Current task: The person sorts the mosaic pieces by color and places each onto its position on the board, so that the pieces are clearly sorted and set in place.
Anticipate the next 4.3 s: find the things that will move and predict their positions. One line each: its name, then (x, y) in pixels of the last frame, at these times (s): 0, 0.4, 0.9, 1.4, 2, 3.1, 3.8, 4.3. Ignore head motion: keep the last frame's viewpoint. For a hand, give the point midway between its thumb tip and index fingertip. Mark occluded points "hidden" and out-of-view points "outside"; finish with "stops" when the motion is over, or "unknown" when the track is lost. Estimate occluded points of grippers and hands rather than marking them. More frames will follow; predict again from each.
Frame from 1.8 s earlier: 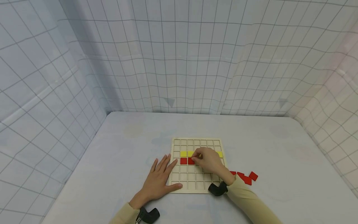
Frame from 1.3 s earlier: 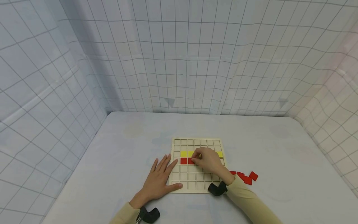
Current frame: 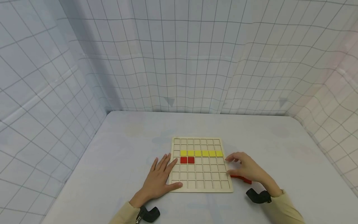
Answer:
red square mosaic tile: (233, 175) (233, 175) (233, 171) (233, 169) (233, 167) (226, 161) (211, 161) (202, 159)
right hand: (220, 167) (223, 172) (225, 172) (227, 171) (227, 167) (221, 162) (206, 161) (197, 159)

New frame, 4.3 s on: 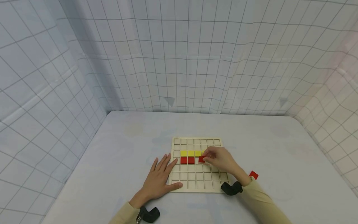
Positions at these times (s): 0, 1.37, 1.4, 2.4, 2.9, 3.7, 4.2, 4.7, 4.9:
red square mosaic tile: (241, 175) (241, 175) (241, 175) (241, 175) (241, 175) (241, 174) (240, 172) (239, 170) (238, 169)
right hand: (197, 159) (195, 159) (195, 159) (212, 158) (229, 162) (234, 175) (232, 173) (232, 172) (231, 170)

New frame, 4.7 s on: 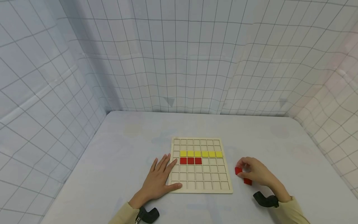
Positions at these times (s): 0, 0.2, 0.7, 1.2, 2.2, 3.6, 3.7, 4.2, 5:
red square mosaic tile: (238, 170) (238, 169) (236, 166) (236, 165) (231, 164) (206, 161) stops
right hand: (231, 172) (231, 170) (229, 166) (229, 165) (226, 164) (201, 159) stops

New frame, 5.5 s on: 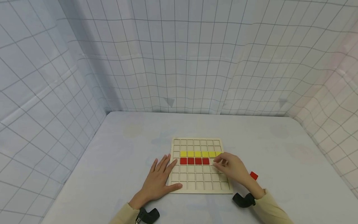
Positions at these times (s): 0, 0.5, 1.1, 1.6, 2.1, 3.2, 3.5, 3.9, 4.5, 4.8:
red square mosaic tile: (247, 181) (247, 181) (248, 180) (248, 178) (246, 177) (239, 172) (237, 170) (230, 165) (218, 162) (215, 161)
right hand: (208, 164) (228, 168) (238, 178) (237, 179) (237, 177) (232, 174) (232, 171) (225, 166) (213, 161) (210, 160)

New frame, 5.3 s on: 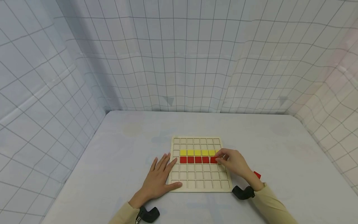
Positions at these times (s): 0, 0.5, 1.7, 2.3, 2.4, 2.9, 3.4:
right hand: (210, 159) (209, 158) (219, 162) (240, 170) (243, 172) (250, 180) (251, 180)

